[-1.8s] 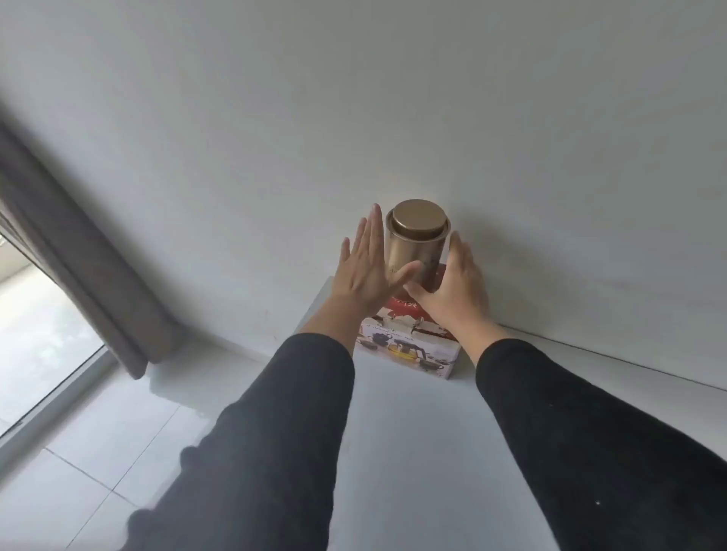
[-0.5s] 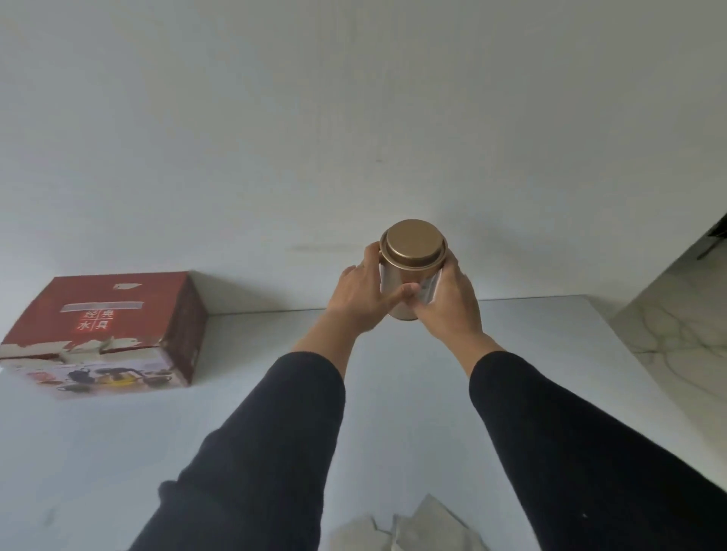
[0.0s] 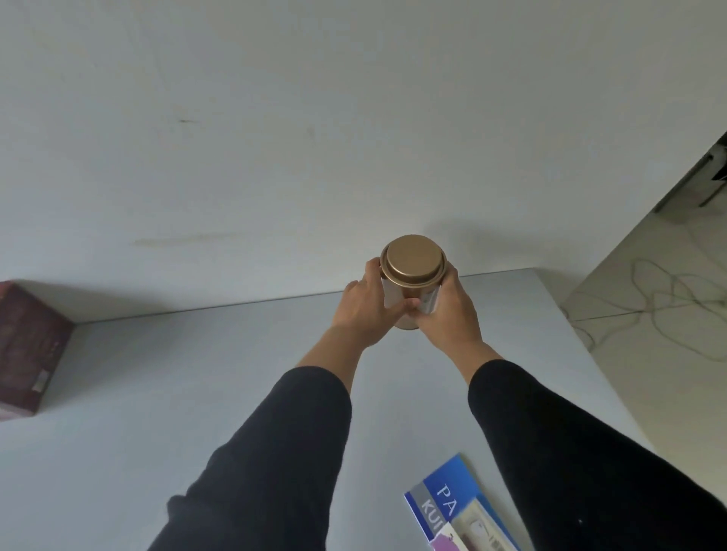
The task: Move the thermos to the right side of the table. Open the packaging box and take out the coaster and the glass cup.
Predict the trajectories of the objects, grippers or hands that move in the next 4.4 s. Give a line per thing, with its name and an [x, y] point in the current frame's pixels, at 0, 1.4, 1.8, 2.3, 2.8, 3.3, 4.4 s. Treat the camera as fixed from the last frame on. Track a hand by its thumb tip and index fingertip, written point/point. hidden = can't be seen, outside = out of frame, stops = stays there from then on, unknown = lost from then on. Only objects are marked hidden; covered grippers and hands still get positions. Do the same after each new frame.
red cardboard packaging box: [30, 350] [30, 350] [30, 350] [30, 350] [30, 350] [6, 345] outside
left hand: [417, 298]/[384, 265] [387, 299]/[344, 257] [140, 352]/[96, 285] outside outside outside outside
right hand: [400, 302]/[432, 259] [398, 328]/[437, 288] [203, 371]/[280, 307] outside outside outside outside

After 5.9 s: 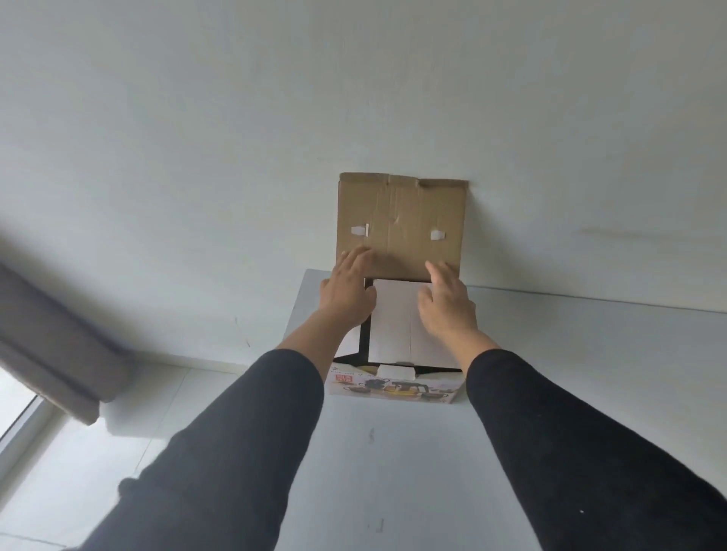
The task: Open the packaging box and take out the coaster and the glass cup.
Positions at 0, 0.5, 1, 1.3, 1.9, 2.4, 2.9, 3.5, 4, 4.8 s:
round wooden coaster stack: hidden hidden [431, 331] [431, 331] [425, 325] [425, 324] [428, 325] [424, 324] [428, 325] [535, 301]
round wooden coaster stack: hidden hidden [381, 356] [381, 356] [381, 356] [384, 359] [387, 363] [384, 361] [384, 355] [448, 295]
left hand: [367, 284]/[374, 251] [352, 281]/[368, 261] [336, 338]/[337, 320] [376, 325]/[359, 299] [394, 359]/[398, 325] [385, 375]/[394, 344] [388, 366]/[393, 341] [377, 351]/[372, 345] [377, 351]/[378, 338] [432, 274]/[419, 273]
right hand: [424, 285]/[429, 262] [369, 323]/[370, 320] [489, 313]/[502, 299] [468, 346]/[479, 339] [409, 358]/[425, 294] [410, 354]/[425, 296] [409, 353]/[424, 297] [408, 358]/[423, 300] [411, 359]/[424, 295] [504, 333]/[540, 259]

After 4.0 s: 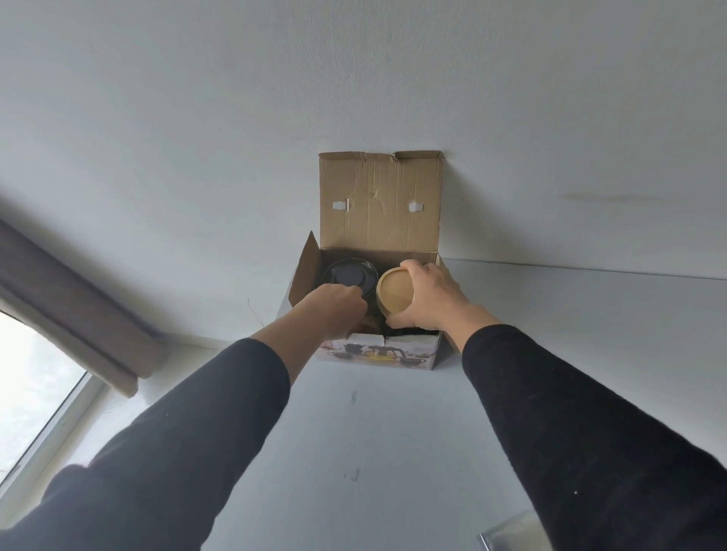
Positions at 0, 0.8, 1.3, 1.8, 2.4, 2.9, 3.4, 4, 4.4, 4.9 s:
round wooden coaster stack: [400, 292] [485, 260] [693, 302] [681, 307] [673, 300] [669, 298] [679, 304] stops
round wooden coaster stack: [365, 324] [415, 262] [584, 289] [593, 297] [607, 298] stops
left hand: [354, 318]/[357, 307] [392, 240]/[385, 242] [565, 272]/[549, 277] [580, 283]/[567, 287] [638, 318]/[589, 265] [631, 312]/[583, 262] [627, 308]/[578, 247] [424, 275]/[409, 252] [389, 323]/[394, 291] [395, 327]/[394, 300]
right hand: [383, 324]/[400, 266] [457, 293]/[497, 221] [662, 330]/[704, 267] [667, 328]/[682, 282] [659, 321]/[668, 274] [655, 318]/[667, 275] [655, 300]/[677, 253] [478, 270]/[485, 239] [426, 299]/[433, 272] [426, 305]/[428, 277]

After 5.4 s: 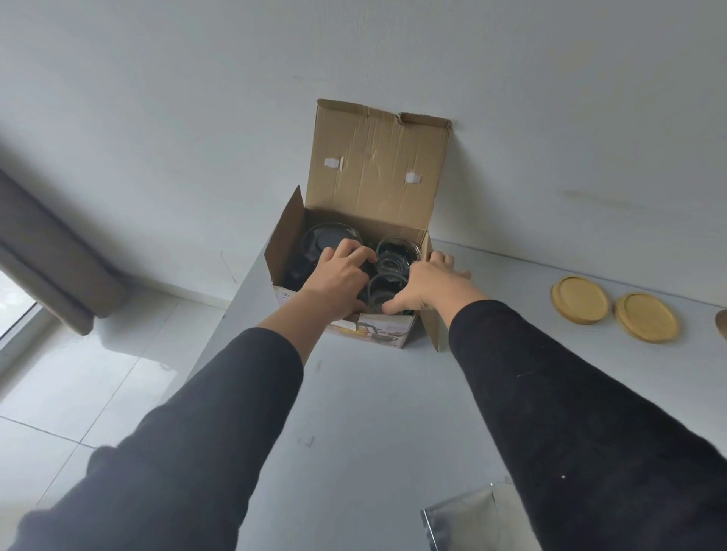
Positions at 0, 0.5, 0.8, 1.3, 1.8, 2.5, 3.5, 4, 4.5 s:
glass cup with black handle: [386, 293] [388, 288] [395, 271] [546, 296] [674, 374] [671, 373] stops
left hand: [372, 301]/[366, 285] [366, 299]/[370, 251] [358, 293]/[359, 236] [417, 306]/[401, 275] [550, 381]/[523, 337] [577, 386]/[541, 345] [550, 346]/[515, 303] [380, 267]/[350, 224] [359, 273]/[337, 228]
right hand: [383, 309]/[413, 276] [371, 305]/[410, 273] [373, 290]/[416, 259] [507, 298]/[563, 295] [639, 374]/[693, 375] [646, 373]/[689, 380] [637, 339]/[673, 319] [418, 288]/[443, 253] [380, 271]/[412, 237]

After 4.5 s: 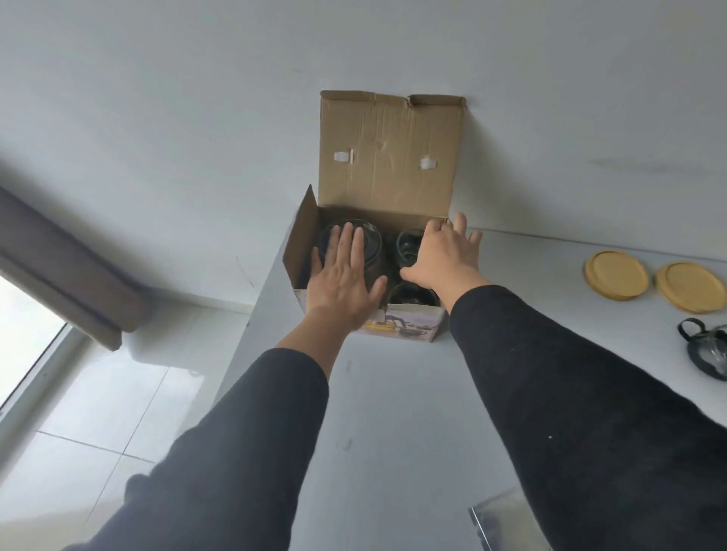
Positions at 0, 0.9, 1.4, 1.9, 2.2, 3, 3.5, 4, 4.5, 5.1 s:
glass cup with black handle: [413, 248] [463, 220] [642, 322] [653, 339] [645, 329] stops
glass cup with black handle: [412, 295] [412, 295] [412, 295] [412, 295] [412, 295] [412, 295] [412, 295] [403, 297] [401, 300] [467, 238]
left hand: [381, 270]/[354, 224] [384, 262]/[356, 221] [577, 346]/[555, 296] [572, 370]/[545, 328] [590, 376]/[544, 328] [561, 334]/[536, 290] [391, 251]/[370, 212] [371, 261]/[362, 222] [370, 260]/[363, 223] [397, 238]/[382, 206]
right hand: [402, 265]/[432, 226] [430, 235]/[484, 196] [598, 323]/[668, 312] [616, 342]/[670, 328] [612, 334]/[662, 319] [616, 300]/[648, 270] [424, 277]/[435, 269] [411, 293]/[418, 275] [400, 291]/[415, 273] [435, 250]/[479, 216]

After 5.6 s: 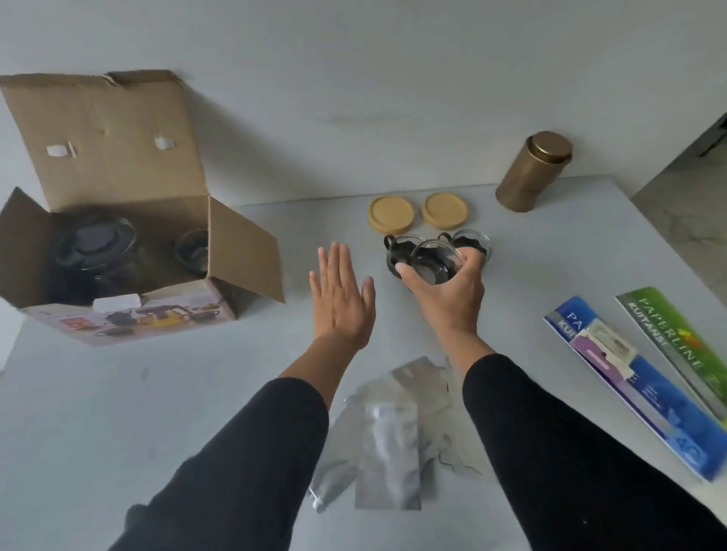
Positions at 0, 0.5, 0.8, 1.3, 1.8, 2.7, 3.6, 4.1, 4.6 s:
glass cup with black handle: [434, 264] [478, 293] [478, 291] [474, 288] [487, 293] stops
glass cup with black handle: [193, 251] [193, 251] [193, 251] [193, 251] [193, 251] [184, 253] [167, 224] [305, 223] [421, 295]
left hand: [365, 275]/[339, 244] [416, 309]/[365, 285] [416, 308]/[368, 284] [417, 309]/[369, 285] [367, 267]/[332, 235] [123, 257]/[80, 217] [112, 258]/[81, 216] [246, 241]/[225, 196] [368, 305]/[347, 275]
right hand: [400, 264]/[451, 252] [454, 298]/[502, 283] [457, 295]/[503, 281] [457, 291]/[506, 271] [412, 251]/[451, 224] [191, 257]/[195, 222] [149, 252]/[174, 202] [269, 240]/[326, 205] [390, 306]/[437, 277]

